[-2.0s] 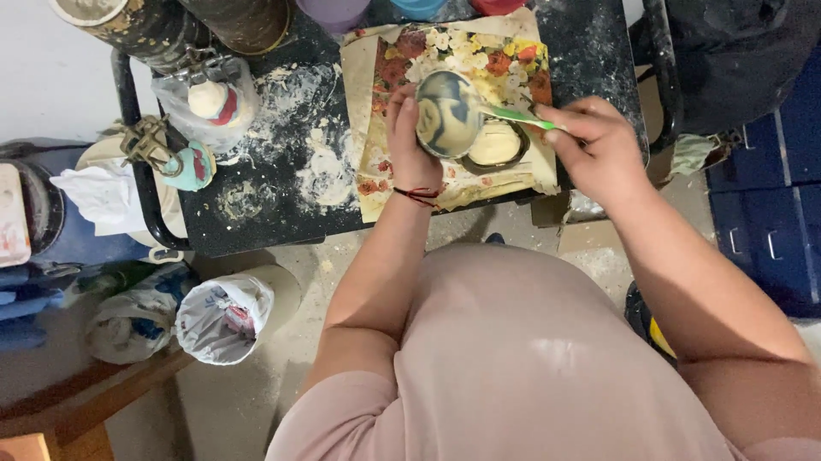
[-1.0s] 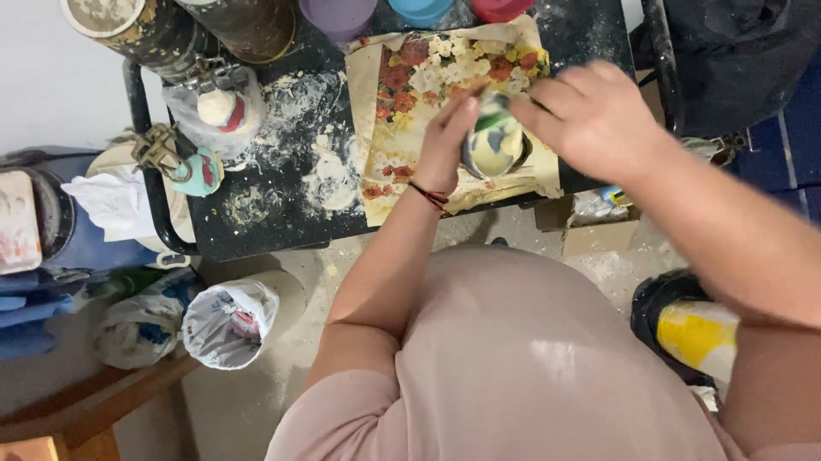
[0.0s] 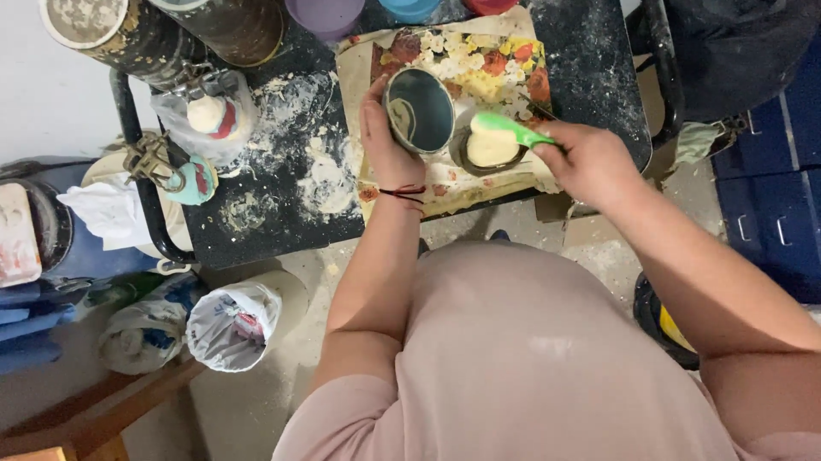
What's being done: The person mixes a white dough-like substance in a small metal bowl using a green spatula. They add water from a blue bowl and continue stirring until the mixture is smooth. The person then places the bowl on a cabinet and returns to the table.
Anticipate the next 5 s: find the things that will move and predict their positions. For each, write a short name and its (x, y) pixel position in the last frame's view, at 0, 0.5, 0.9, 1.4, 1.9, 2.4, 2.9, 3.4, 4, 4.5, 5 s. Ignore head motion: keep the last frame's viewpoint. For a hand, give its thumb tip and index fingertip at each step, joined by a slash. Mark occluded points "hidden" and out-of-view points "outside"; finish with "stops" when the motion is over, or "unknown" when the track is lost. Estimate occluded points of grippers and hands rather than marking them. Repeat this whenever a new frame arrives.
small dark mixing bowl: (418, 110) (435, 119) (463, 151) (467, 125) (482, 119) (480, 123) (473, 113) (476, 108) (470, 133) (410, 119) (448, 123)
green spatula: (516, 131) (516, 108) (440, 134) (468, 115) (485, 107) (485, 118) (481, 95) (482, 120) (467, 162) (518, 144) (499, 126)
left hand: (370, 103)/(386, 82) (387, 111)/(415, 92) (416, 96)/(454, 104) (431, 111)/(460, 75) (455, 97)/(469, 69) (457, 105)/(468, 74) (452, 95)/(456, 66) (461, 91)/(463, 61) (429, 133)/(452, 90) (368, 111)/(386, 94) (420, 95)/(440, 87)
right hand: (536, 151)/(529, 131) (544, 127)/(536, 98) (446, 108)/(446, 111) (500, 136)/(500, 118) (547, 142)/(515, 104) (528, 124)/(509, 114) (532, 118)/(506, 96) (533, 135)/(517, 144) (479, 191)/(469, 195) (540, 156)/(531, 132) (536, 135)/(518, 116)

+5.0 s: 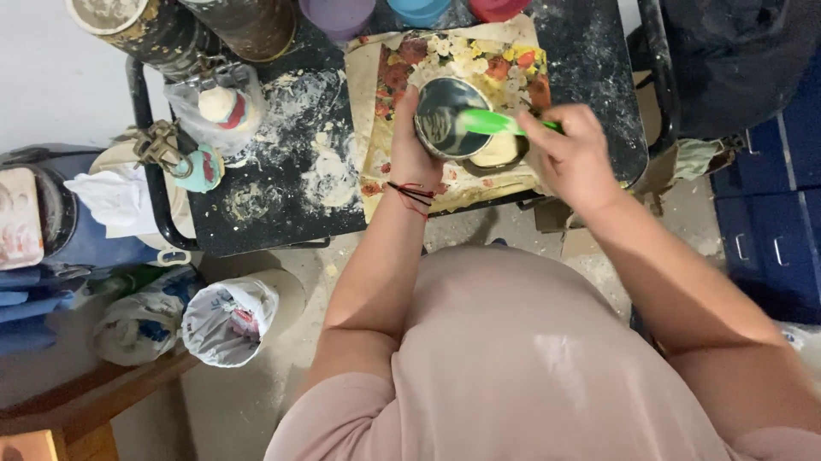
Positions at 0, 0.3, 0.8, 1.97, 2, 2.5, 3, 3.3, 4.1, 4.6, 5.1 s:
small dark mixing bowl: (452, 118) (463, 128) (454, 115) (314, 152) (307, 150) (290, 132) (284, 132) (289, 129) stops
green spatula: (500, 123) (509, 110) (483, 172) (360, 142) (355, 135) (293, 112) (275, 121) (281, 118) (288, 117) stops
left hand: (425, 89)/(445, 84) (462, 109)/(454, 91) (452, 133)/(440, 89) (267, 155)/(277, 142) (264, 155)/(274, 143) (276, 159)/(273, 149) (280, 157)/(275, 145) (281, 155)/(277, 145) (466, 162)/(454, 155) (474, 149)/(458, 153) (475, 134)/(465, 137)
right hand: (536, 134)/(519, 113) (569, 114)/(543, 93) (507, 193)/(505, 211) (365, 164)/(358, 163) (352, 161)/(349, 162) (297, 117)/(276, 99) (289, 153)/(291, 151) (306, 150)/(311, 140) (533, 139)/(537, 137) (521, 145)/(524, 142) (532, 138)/(533, 134)

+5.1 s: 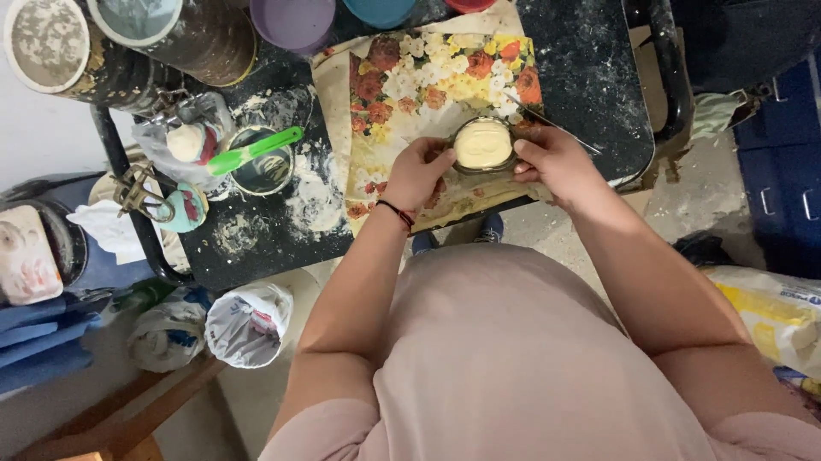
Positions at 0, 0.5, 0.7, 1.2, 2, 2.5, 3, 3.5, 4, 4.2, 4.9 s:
metal mold filled with cream paste: (484, 146) (482, 147) (482, 149) (483, 148) (485, 151) (482, 151) (481, 150) (482, 150) (480, 149) (479, 150) (446, 166)
left hand: (453, 149)/(444, 147) (453, 151)/(444, 149) (462, 154)/(444, 152) (454, 155)/(444, 151) (454, 156)/(445, 153) (452, 156)/(446, 154) (453, 155)/(444, 151) (453, 154)/(445, 152) (451, 154)/(444, 154) (453, 157)/(441, 153) (340, 192)/(326, 172)
right hand: (517, 143)/(519, 134) (518, 144)/(520, 135) (519, 146)/(523, 138) (518, 145)/(523, 136) (520, 147)/(523, 142) (519, 146)/(523, 138) (518, 144)/(519, 136) (516, 143)/(521, 135) (519, 143)/(521, 137) (515, 143)/(518, 136) (443, 112)/(487, 144)

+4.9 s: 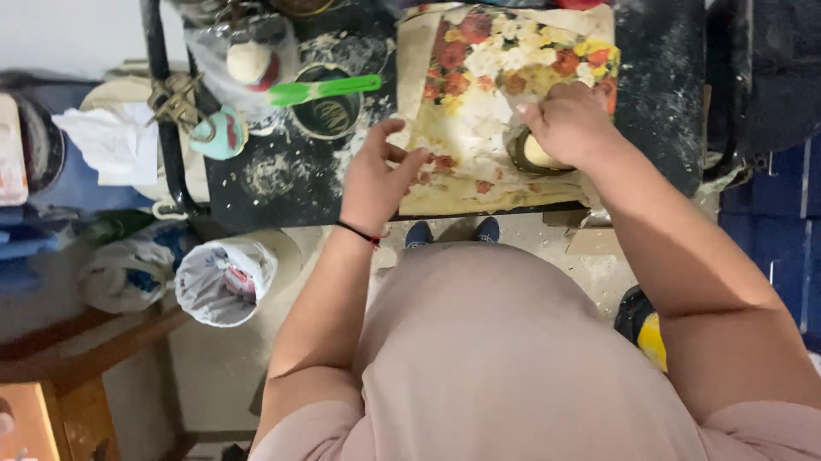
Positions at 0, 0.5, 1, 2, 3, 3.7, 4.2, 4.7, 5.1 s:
metal mold filled with cream paste: (539, 151) (539, 151) (539, 151) (539, 151) (539, 151) (552, 151) (551, 152) (556, 149) (557, 147)
left hand: (424, 150)/(406, 127) (357, 153)/(317, 51) (365, 121)/(332, 44) (368, 123)/(343, 50) (361, 122)/(335, 50) (516, 155)/(502, 140) (522, 151)/(511, 145) (531, 146)/(516, 143) (531, 139)/(516, 137)
right hand: (525, 100)/(554, 143) (385, 137)/(365, 126) (370, 125)/(340, 98) (597, 201)/(588, 205) (373, 161)/(342, 112) (586, 151)/(582, 143) (580, 151)/(577, 149) (591, 151)/(588, 147) (595, 150)/(591, 147)

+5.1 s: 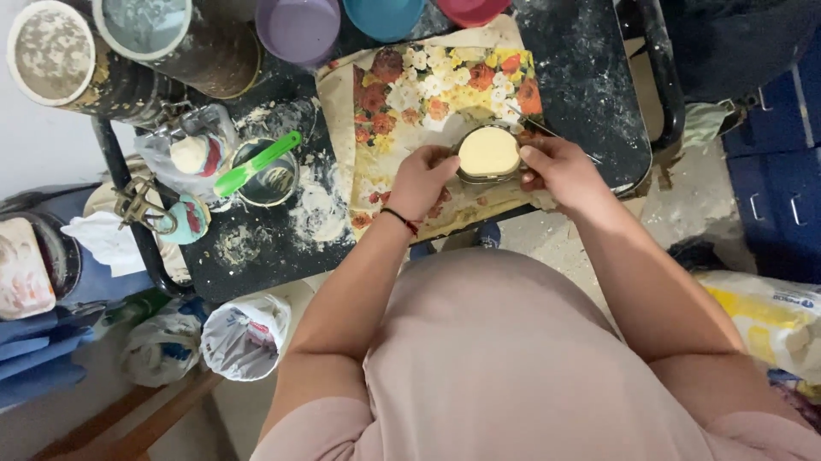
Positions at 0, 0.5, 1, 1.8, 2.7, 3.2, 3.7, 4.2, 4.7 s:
metal mold filled with cream paste: (489, 154) (488, 156) (485, 154) (483, 154) (464, 168) stops
left hand: (455, 155)/(448, 154) (455, 161)/(449, 159) (453, 158)/(446, 155) (453, 157)/(446, 156) (393, 176)/(375, 157) (251, 187)/(213, 171) (301, 174)/(240, 128) (305, 187)/(262, 141) (303, 177)/(257, 130)
right hand: (525, 148)/(526, 143) (523, 150)/(525, 145) (522, 151)/(522, 144) (517, 147)/(520, 142) (480, 128)/(512, 146) (362, 148)/(373, 178) (338, 181)/(287, 177) (344, 194)/(311, 192) (491, 176)/(447, 182)

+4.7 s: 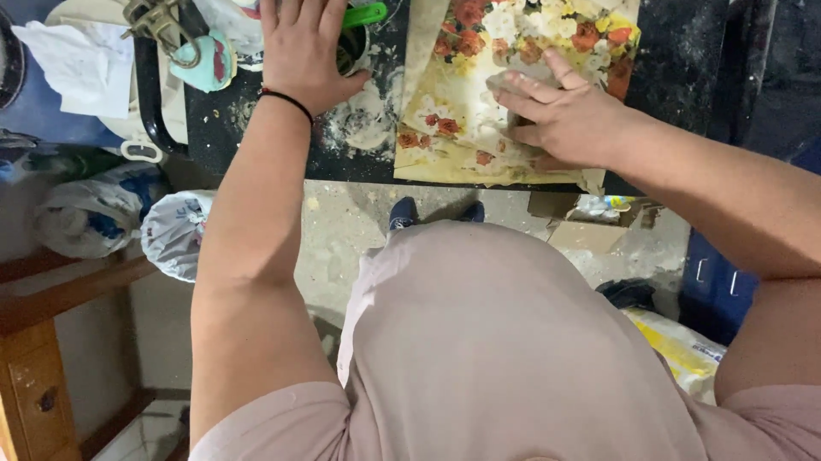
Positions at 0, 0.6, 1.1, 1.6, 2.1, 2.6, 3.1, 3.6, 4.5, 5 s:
metal mold filled with cream paste: (523, 122) (523, 122) (523, 122) (523, 122) (523, 122) (561, 126) (563, 126) (568, 127) stops
left hand: (370, 67)/outside (373, 76)/outside (373, 72)/outside (361, 61)/outside (404, 76)/outside (541, 122)/(522, 113) (549, 123)/(526, 115) stops
right hand: (558, 146)/(510, 136) (612, 154)/(606, 137) (364, 93)/(337, 56) (396, 105)/(341, 55) (615, 88)/(616, 42) (591, 134)/(588, 127) (594, 136)/(591, 130) (602, 134)/(596, 129) stops

